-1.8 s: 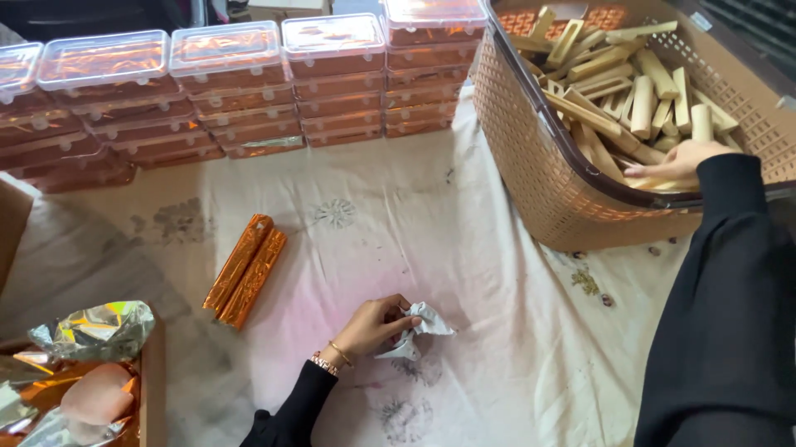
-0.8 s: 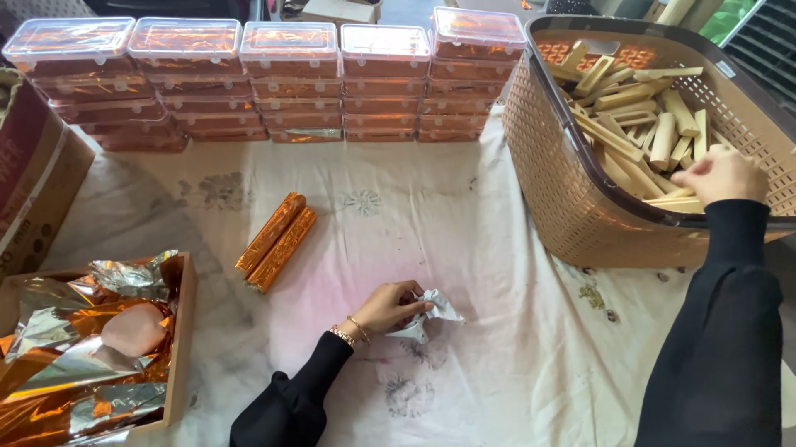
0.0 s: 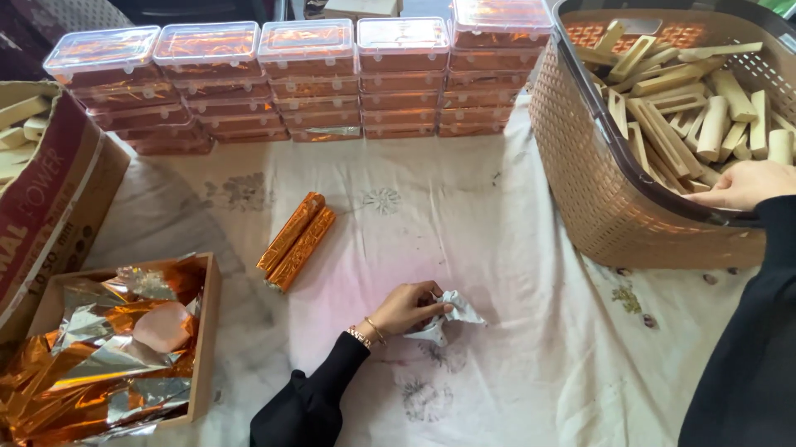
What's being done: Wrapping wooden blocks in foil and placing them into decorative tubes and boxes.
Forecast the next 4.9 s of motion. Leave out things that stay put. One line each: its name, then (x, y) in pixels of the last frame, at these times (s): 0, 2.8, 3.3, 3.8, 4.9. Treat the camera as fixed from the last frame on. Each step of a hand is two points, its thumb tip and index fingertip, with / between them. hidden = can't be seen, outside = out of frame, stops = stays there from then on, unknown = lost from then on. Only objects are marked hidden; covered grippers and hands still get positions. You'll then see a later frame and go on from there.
small white wiping cloth: (450, 314) (441, 359) (441, 359) (441, 359) (432, 360)
right hand: (687, 205)/(723, 207) (397, 286)/(401, 249) (397, 288)/(403, 252) (398, 288)/(403, 252) (427, 392)/(416, 359)

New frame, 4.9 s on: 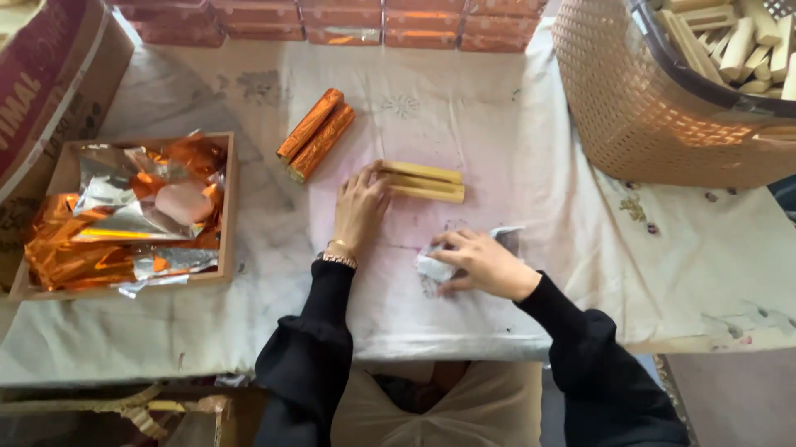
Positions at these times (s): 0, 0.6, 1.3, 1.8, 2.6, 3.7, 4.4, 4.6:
small white wiping cloth: (443, 264) (449, 174) (458, 175) (458, 171) (423, 178) (432, 177) (467, 171) (438, 175)
slotted wooden block: (423, 189) (428, 196) (439, 191) (442, 190) stops
left hand: (387, 193)/(390, 171) (407, 204)/(401, 184) (407, 207)/(401, 171) (404, 205)/(404, 171) (403, 206)/(403, 173) (402, 207)/(407, 178) (405, 206)/(409, 182) (408, 205)/(409, 186)
right hand: (441, 286)/(430, 256) (448, 189)/(445, 169) (457, 187)/(454, 176) (462, 186)/(453, 175) (429, 202)/(422, 196) (417, 213)/(419, 196) (452, 188)/(460, 181) (415, 218)/(420, 192)

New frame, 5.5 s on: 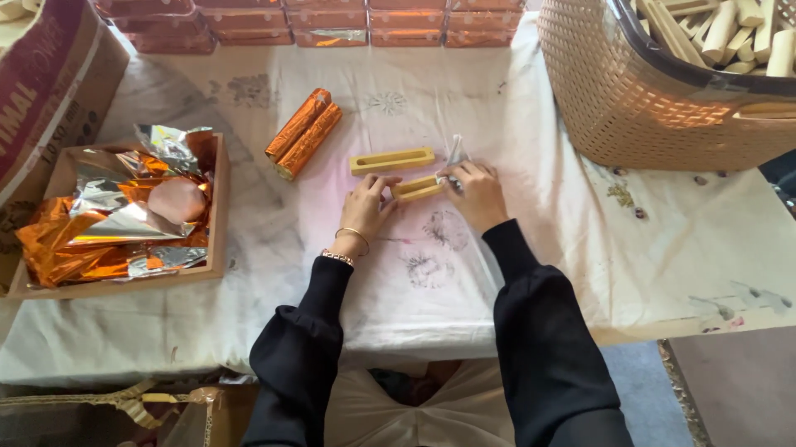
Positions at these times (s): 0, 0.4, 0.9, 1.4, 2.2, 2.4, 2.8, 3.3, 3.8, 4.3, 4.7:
small white wiping cloth: (454, 163) (430, 171) (418, 171) (412, 171) (416, 168) (416, 169) (417, 168) (416, 169) (417, 166) (414, 169) (424, 173)
left hand: (396, 203)/(397, 182) (395, 204)/(396, 179) (393, 203)/(396, 178) (398, 203)/(395, 178) outside outside outside outside (470, 204)/(461, 183) (463, 214)/(471, 190) (423, 209)/(421, 181)
right hand: (442, 183)/(443, 178) (428, 193)/(420, 183) (425, 197)/(410, 193) (425, 197)/(407, 190) (422, 197)/(410, 188) (423, 197)/(410, 189) (424, 197)/(411, 189) (424, 197)/(410, 188) (465, 176)/(450, 168) (429, 189)/(430, 164) (420, 183)/(425, 155)

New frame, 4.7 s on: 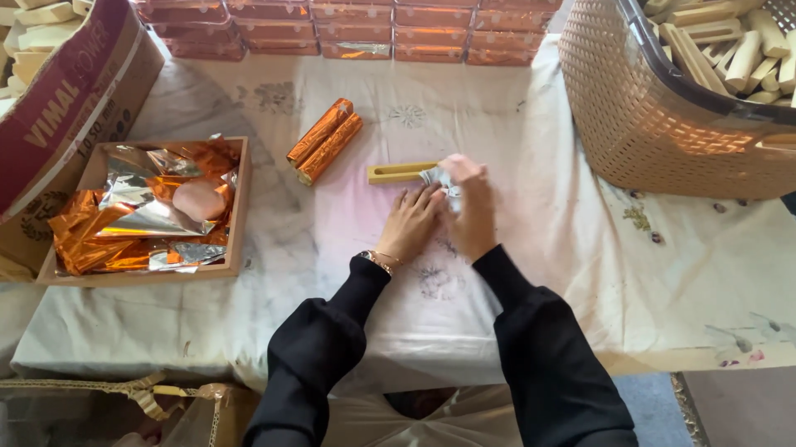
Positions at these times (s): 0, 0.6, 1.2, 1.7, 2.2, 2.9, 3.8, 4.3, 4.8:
small white wiping cloth: (442, 186) (450, 196) (450, 196) (446, 193) (434, 188) (428, 185) (465, 215) (465, 205) (465, 205)
left hand: (438, 222)/(438, 195) (441, 220)/(439, 192) (436, 218)/(440, 194) (437, 225)/(443, 200) (426, 216)/(417, 168) (417, 206)/(428, 174) (412, 206)/(409, 178) (420, 210)/(417, 189) (417, 208)/(417, 185)
right hand: (437, 196)/(443, 169) (371, 354)/(349, 285) (386, 356)/(369, 296) (421, 226)/(419, 190) (442, 208)/(435, 198) (435, 212)/(431, 202) (463, 202)/(455, 183) (354, 389)/(323, 311) (355, 396)/(313, 328)

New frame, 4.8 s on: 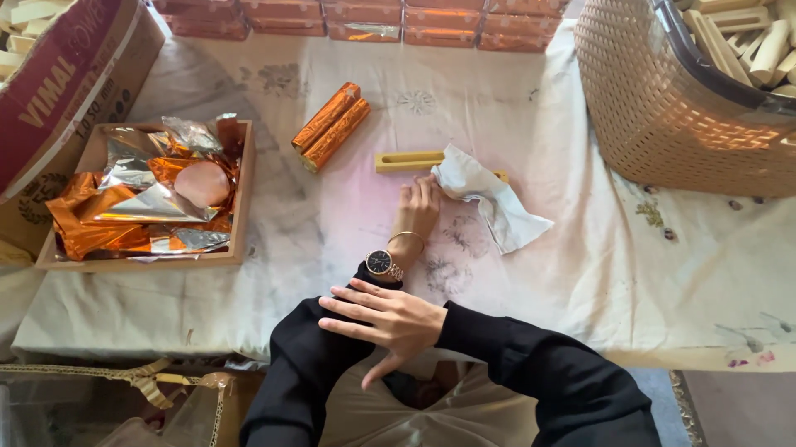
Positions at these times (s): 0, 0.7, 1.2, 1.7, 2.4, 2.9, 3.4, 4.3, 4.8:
small white wiping cloth: (486, 195) (491, 210) (484, 211) (461, 179) (488, 175) (470, 173) (474, 173) (451, 193) (436, 188)
left hand: (428, 196)/(428, 172) (425, 199)/(423, 179) (421, 199)/(423, 179) (442, 203)/(443, 175) (516, 272)/(534, 237) (427, 197)/(426, 181) (419, 193)/(423, 174) (417, 195)/(418, 172) (417, 197)/(418, 169)
right hand: (364, 388)/(323, 320) (426, 237)/(437, 179) (437, 208)/(432, 192) (465, 182)/(468, 180) (498, 160)/(490, 161) (470, 177)/(473, 172) (463, 187)/(475, 181) (441, 203)/(446, 179) (433, 210)/(439, 187)

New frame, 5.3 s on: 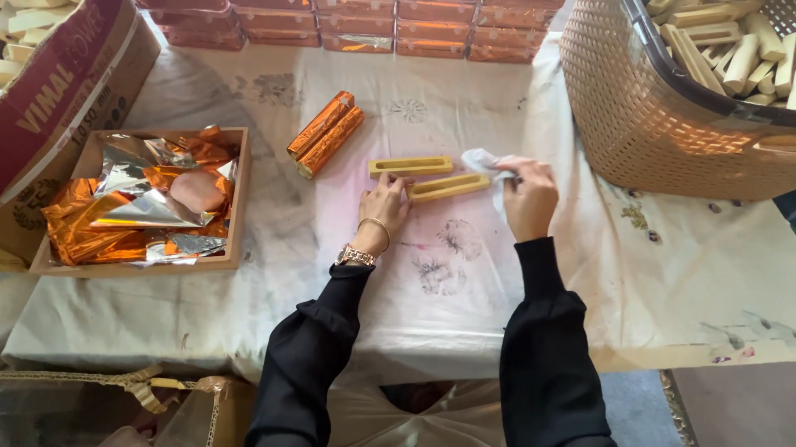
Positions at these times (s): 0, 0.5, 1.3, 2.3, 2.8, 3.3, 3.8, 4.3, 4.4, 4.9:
small white wiping cloth: (491, 171) (490, 204) (450, 188) (452, 169) (456, 179) (449, 203) stops
slotted wooden block: (448, 187) (446, 188) (451, 186) (445, 189) (446, 191) (453, 189) (459, 189) stops
left hand: (410, 203)/(411, 182) (414, 197)/(407, 186) (411, 205)/(410, 190) (409, 196)/(410, 187) (414, 205)/(417, 189) (411, 202)/(424, 185) (422, 205)/(429, 183) (429, 238)/(450, 193) (433, 238)/(453, 200) (426, 223)/(443, 196)
right hand: (507, 175)/(501, 165) (507, 213)/(490, 202) (438, 218)/(430, 196) (467, 192)/(463, 172) (473, 199)/(460, 183) (361, 331)/(335, 271) (350, 287)/(332, 267) (367, 267)/(359, 249) (372, 262)/(365, 246) (370, 262)/(348, 221)

